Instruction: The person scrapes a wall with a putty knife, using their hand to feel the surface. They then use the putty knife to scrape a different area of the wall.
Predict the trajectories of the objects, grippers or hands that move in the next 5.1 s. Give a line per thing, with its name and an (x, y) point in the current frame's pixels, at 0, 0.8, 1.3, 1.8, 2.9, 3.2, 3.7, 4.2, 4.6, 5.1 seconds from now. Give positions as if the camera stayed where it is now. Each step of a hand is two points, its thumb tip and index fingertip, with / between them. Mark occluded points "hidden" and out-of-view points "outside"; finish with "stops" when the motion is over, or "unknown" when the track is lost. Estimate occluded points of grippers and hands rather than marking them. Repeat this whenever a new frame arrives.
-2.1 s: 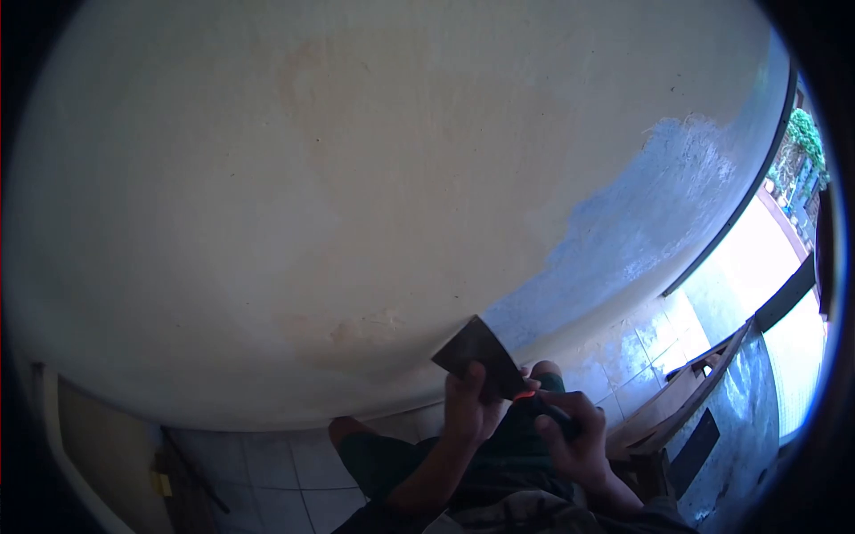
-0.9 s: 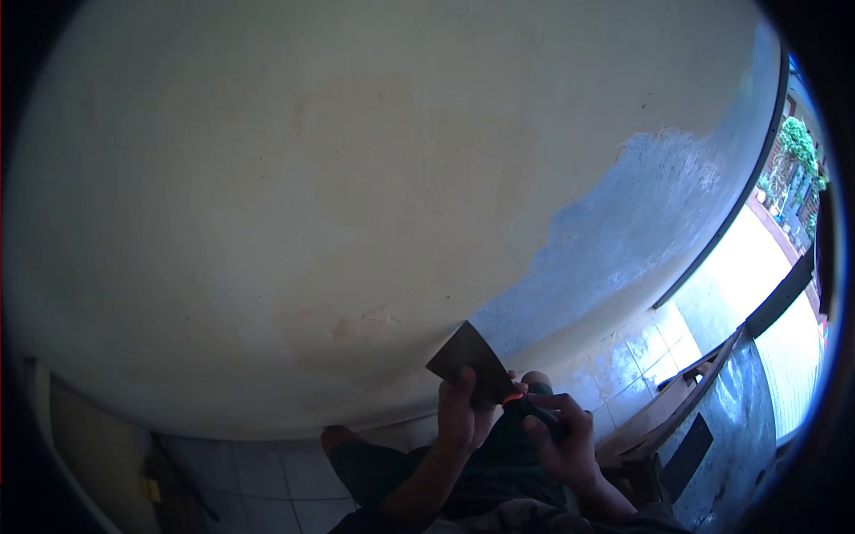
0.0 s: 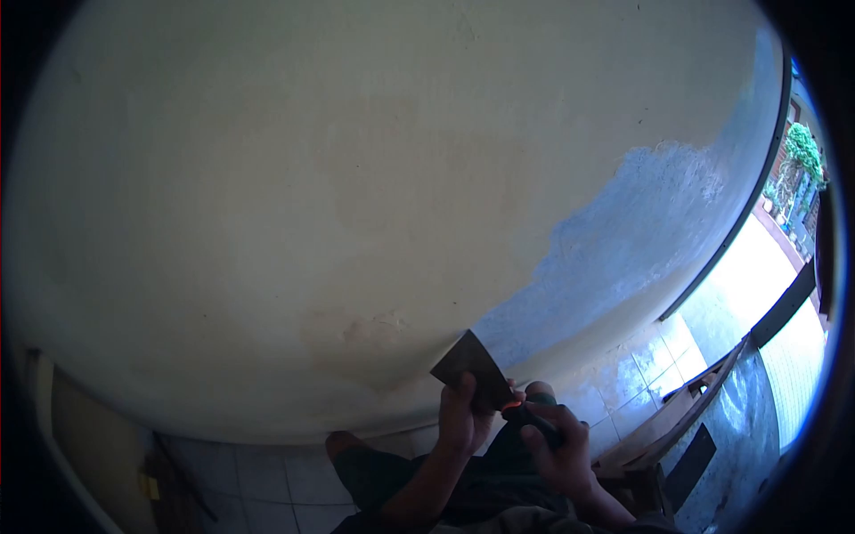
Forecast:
putty knife with black and orange handle: (494, 387) (498, 387) (495, 390) (489, 391) (477, 393) (480, 434) (450, 409) (449, 398) stops
left hand: (456, 378)/(487, 369) (457, 375)/(490, 368) (451, 379)/(484, 373) (445, 379)/(480, 377) (433, 382)/(471, 376) (429, 428)/(460, 412) (432, 402)/(454, 388) (439, 383)/(454, 375) stops
right hand: (524, 428)/(531, 408) (525, 428)/(530, 407) (522, 429)/(528, 408) (516, 431)/(523, 411) (516, 434)/(521, 410) (512, 464)/(512, 436) (483, 453)/(474, 437) (476, 444)/(460, 424) (470, 442)/(456, 428) (476, 443)/(462, 417)

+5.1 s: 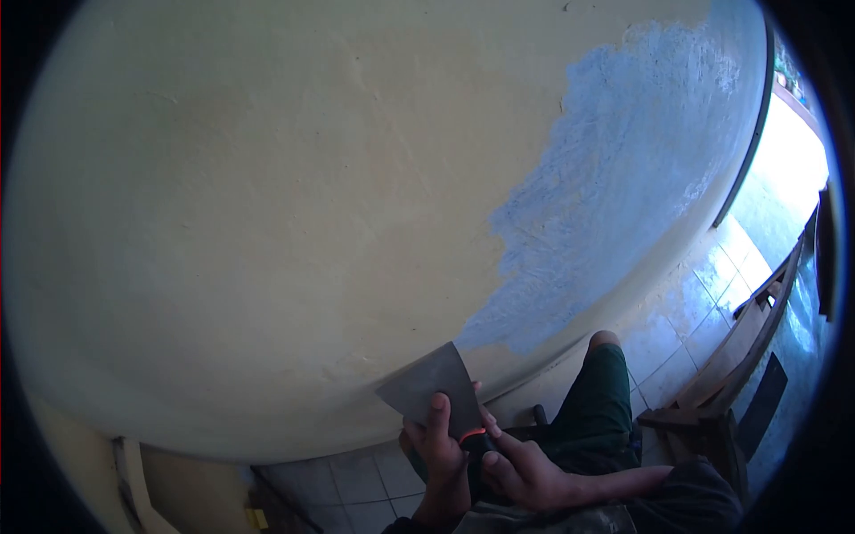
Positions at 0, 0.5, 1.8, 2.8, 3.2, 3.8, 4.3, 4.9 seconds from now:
putty knife with black and orange handle: (457, 411) (465, 407) (521, 432) (634, 357) (607, 368) (589, 358) (612, 356) (614, 352)
left hand: (436, 396)/(464, 385) (436, 392)/(461, 380) (474, 424)/(473, 398) (485, 417)/(511, 411) (481, 416)/(508, 409) (480, 417)/(506, 412) (491, 410)/(512, 407) (534, 428)/(525, 423)
right hand: (492, 454)/(483, 422) (495, 453)/(490, 417) (574, 449)/(572, 422) (777, 343)/(737, 380) (752, 389)/(711, 401) (738, 397)/(704, 400) (728, 400)/(698, 403) (733, 395)/(700, 402)

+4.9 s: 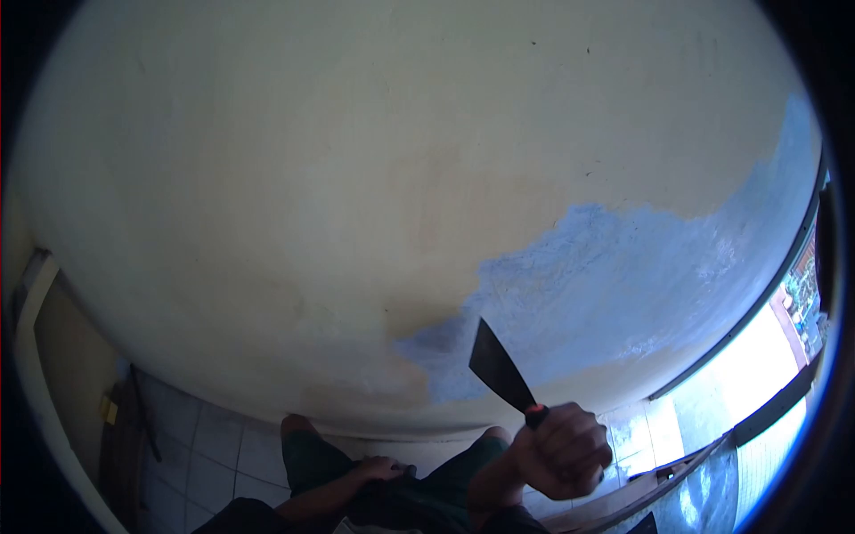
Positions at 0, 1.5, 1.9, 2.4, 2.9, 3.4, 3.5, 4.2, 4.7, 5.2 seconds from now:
putty knife with black and orange handle: (517, 394) (511, 404) (500, 401) (504, 394) (486, 385) (497, 393) (483, 383) (495, 395) (481, 382) (482, 387)
right hand: (598, 461)/(569, 466) (578, 485)/(550, 476) (573, 485)/(550, 482) (572, 468)/(549, 468) (566, 470)/(545, 471) (564, 468)/(544, 466) (561, 480)/(544, 471) (553, 473)/(539, 469) (553, 475)/(537, 470) (549, 477)/(532, 474)

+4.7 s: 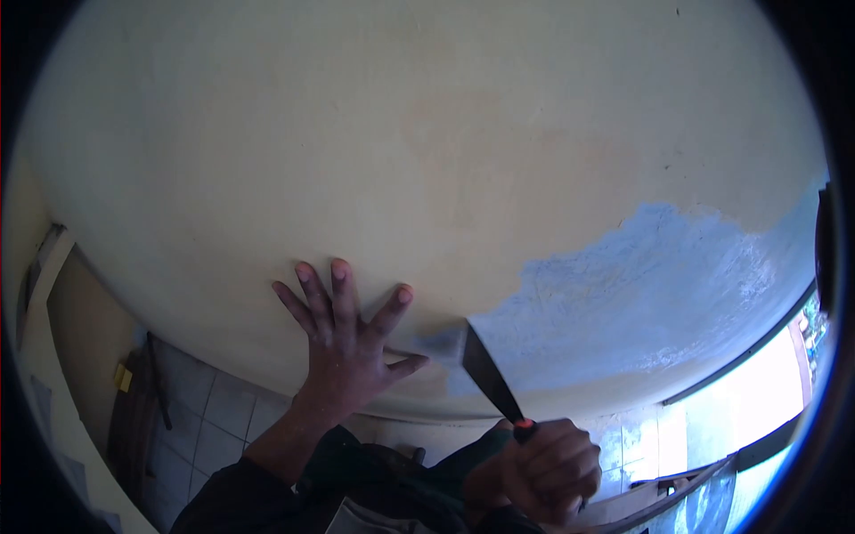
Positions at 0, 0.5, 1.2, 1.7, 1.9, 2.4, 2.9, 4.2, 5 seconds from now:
putty knife with black and orange handle: (508, 400) (508, 407) (516, 411) (501, 404) (501, 403) (512, 422) (485, 404) (483, 410) (469, 411)
right hand: (569, 515)/(553, 504) (565, 518)/(546, 508) (569, 499)/(551, 494) (563, 502)/(547, 498) (562, 518)/(546, 504) (553, 517)/(540, 509) (562, 520)/(537, 507) (548, 509)/(528, 502) (533, 505)/(520, 501)

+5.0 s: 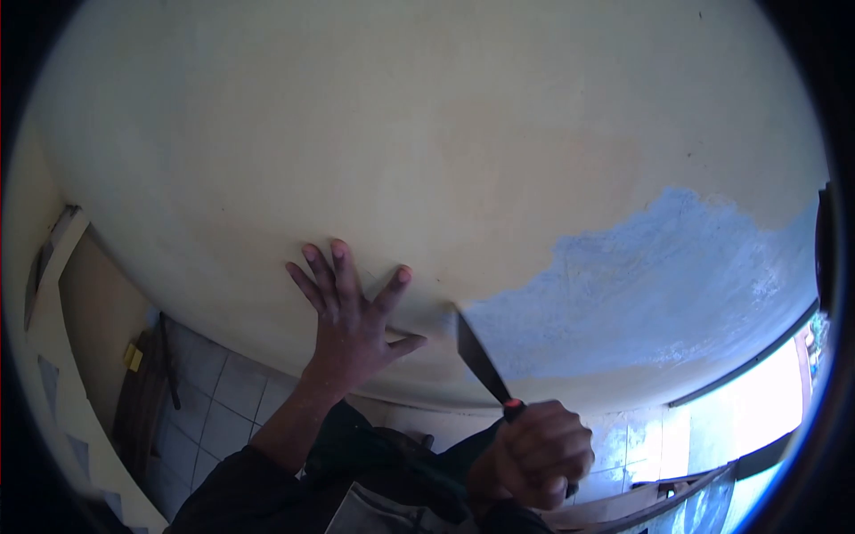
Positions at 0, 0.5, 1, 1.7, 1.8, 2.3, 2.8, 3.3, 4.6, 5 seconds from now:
putty knife with black and orange handle: (497, 386) (505, 388) (514, 401) (489, 386) (505, 398) (494, 384) (497, 390) (503, 392) (483, 384) (483, 389)
right hand: (557, 482)/(542, 480) (558, 499)/(545, 488) (545, 502)/(537, 490) (546, 482)/(529, 484) (546, 480)/(526, 482) (549, 481)/(532, 479) (547, 483)/(529, 483) (544, 484)/(528, 477) (533, 483)/(517, 477) (520, 489)/(504, 482)

